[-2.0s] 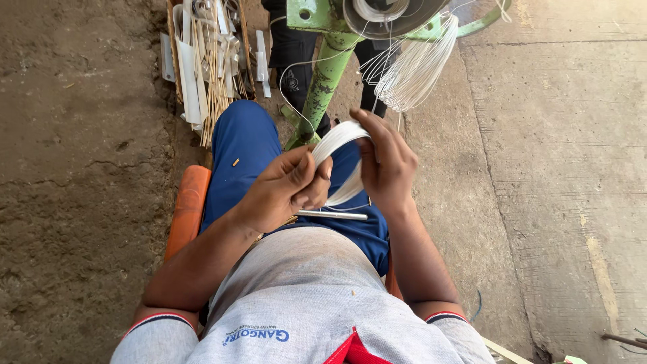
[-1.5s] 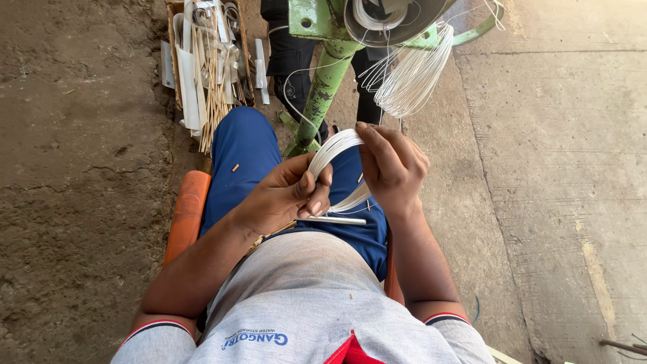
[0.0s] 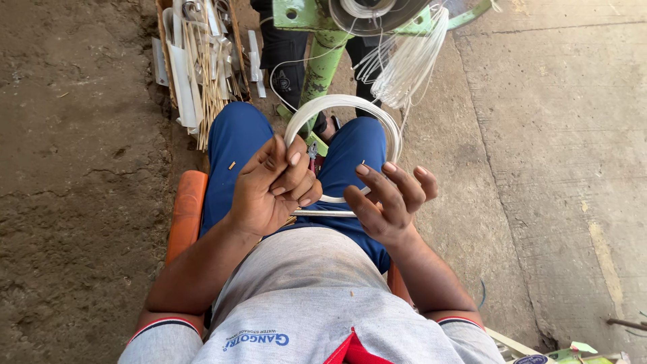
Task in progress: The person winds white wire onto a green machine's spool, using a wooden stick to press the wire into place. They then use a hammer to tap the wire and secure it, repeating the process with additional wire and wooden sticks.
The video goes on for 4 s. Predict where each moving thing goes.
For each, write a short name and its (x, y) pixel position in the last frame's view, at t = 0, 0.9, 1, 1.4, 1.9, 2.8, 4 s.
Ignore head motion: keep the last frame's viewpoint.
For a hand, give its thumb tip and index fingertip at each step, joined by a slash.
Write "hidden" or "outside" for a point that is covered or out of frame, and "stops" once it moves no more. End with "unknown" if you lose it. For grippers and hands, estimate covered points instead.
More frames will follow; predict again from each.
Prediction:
white wire coil: (342, 147) (343, 156) (343, 155) (349, 161) (345, 139) (355, 149) (342, 110)
left hand: (268, 137)/(292, 162) (308, 173)/(332, 177) (320, 170)/(345, 153) (327, 167)/(369, 109) (354, 142)/(368, 102) (307, 121)/(335, 140) (339, 105)/(367, 59)
right hand: (346, 187)/(350, 195) (378, 121)/(371, 104) (387, 126)/(371, 110) (363, 163)/(406, 113) (352, 169)/(379, 130) (337, 188)/(348, 165) (337, 162)/(385, 98)

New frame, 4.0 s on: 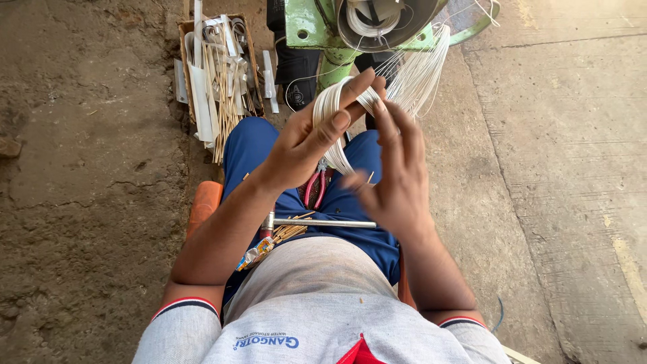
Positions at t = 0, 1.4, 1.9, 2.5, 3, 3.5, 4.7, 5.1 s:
white wire coil: (344, 121) (398, 78) (391, 74) (381, 58) (382, 50) (387, 52) (389, 63) (387, 63)
left hand: (340, 117)/(366, 73) (399, 35)/(435, 25) (396, 37)/(423, 40) (346, 72)/(373, 47) (349, 73)/(365, 26) (340, 60)/(346, 19) (348, 62)/(357, 29) (350, 63)/(361, 25)
right hand: (340, 171)/(384, 109) (429, 90)/(426, 61) (428, 83)/(427, 42) (421, 49)/(416, 17) (404, 27)/outside (406, 19)/outside (413, 24)/(413, 14) (401, 26)/(404, 14)

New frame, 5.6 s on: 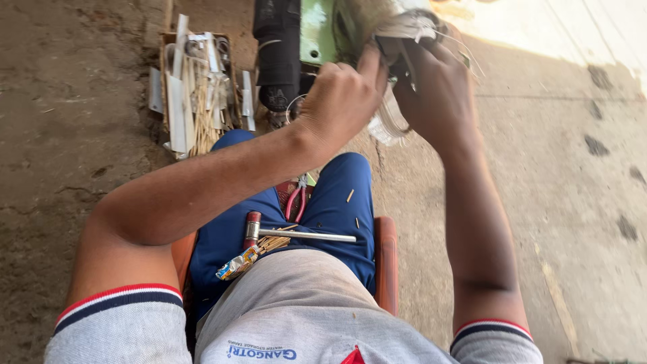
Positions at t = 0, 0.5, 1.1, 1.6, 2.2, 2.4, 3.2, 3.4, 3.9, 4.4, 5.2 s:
white wire coil: (396, 86) (402, 80) (403, 78) (400, 78) (405, 80) (403, 80) (399, 82) (397, 79) (398, 75) (392, 61) (380, 70)
left hand: (360, 84)/(365, 54) (362, 74)/(369, 51) (358, 71)/(373, 47) (363, 66)/(370, 48) (369, 62)/(378, 44) (366, 63)/(372, 50) (361, 81)/(379, 52) (358, 78)/(370, 47) (356, 58)/(363, 47) (359, 87)/(371, 73) (355, 68)/(362, 51)
right hand: (403, 75)/(399, 48) (425, 77)/(415, 42) (415, 63)/(417, 44) (418, 76)/(411, 44) (428, 90)/(415, 46) (412, 76)/(412, 35) (413, 78)/(404, 52) (410, 78)/(403, 45) (413, 59)/(411, 39) (405, 84)/(405, 64) (401, 86)/(403, 70)

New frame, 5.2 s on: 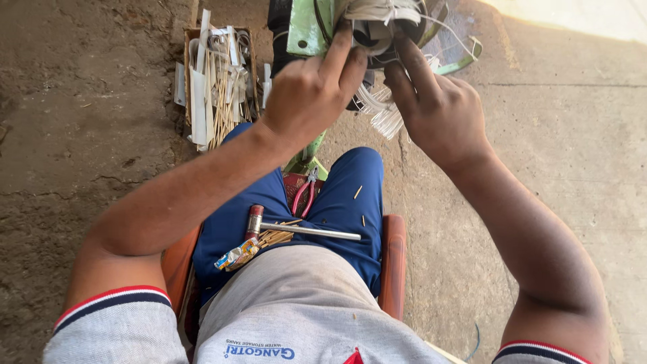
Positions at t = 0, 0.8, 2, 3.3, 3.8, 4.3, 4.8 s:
white wire coil: (374, 66) (381, 62) (380, 58) (382, 43) (378, 46) (381, 50) (381, 50)
left hand: (348, 64)/(354, 45) (344, 72)/(354, 59) (351, 58)/(354, 50) (359, 70)/(352, 53) (364, 75)/(355, 57) (351, 52)/(354, 41) (349, 55)/(353, 47)
right hand: (397, 81)/(397, 65) (395, 80)/(395, 60) (402, 69)/(388, 50) (389, 74)/(391, 51) (387, 72)/(386, 45) (404, 59)/(394, 40) (395, 64)/(392, 36)

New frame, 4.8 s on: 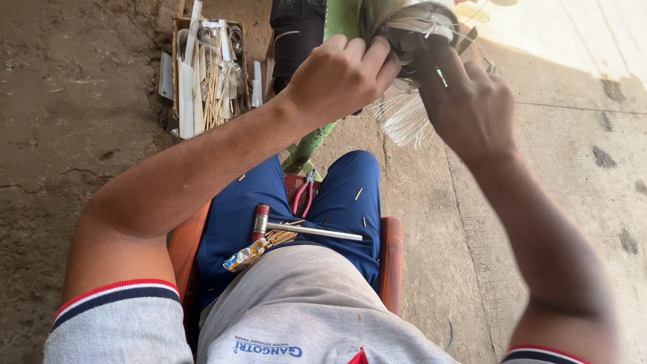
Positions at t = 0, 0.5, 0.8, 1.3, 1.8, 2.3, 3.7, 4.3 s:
left hand: (377, 61)/(382, 53) (375, 61)/(376, 55) (371, 67)/(384, 56) (378, 58)/(372, 52) (366, 58)/(374, 46) (363, 58)/(374, 44) (375, 71)/(379, 62) (379, 55)/(378, 60)
right hand: (421, 73)/(421, 46) (442, 64)/(445, 52) (418, 69)/(421, 44) (424, 70)/(414, 52) (424, 70)/(417, 50) (423, 75)/(418, 49) (417, 67)/(422, 65) (419, 67)/(416, 69)

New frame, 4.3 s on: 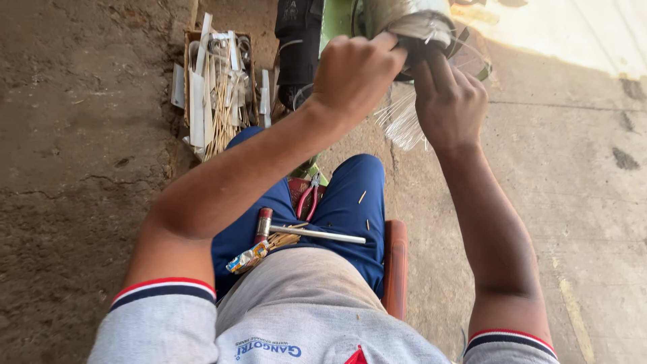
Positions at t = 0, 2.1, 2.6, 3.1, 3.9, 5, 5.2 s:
metal motor stator on green swivel mount: (409, 22) (412, 24) (393, 26) (399, 28) (421, 34) (422, 42) (425, 44)
left hand: (386, 57)/(385, 62) (383, 26)/outside (372, 17)/outside (368, 14)/outside (394, 48)/(398, 37) (386, 54)/(382, 56) (391, 74)/(384, 59)

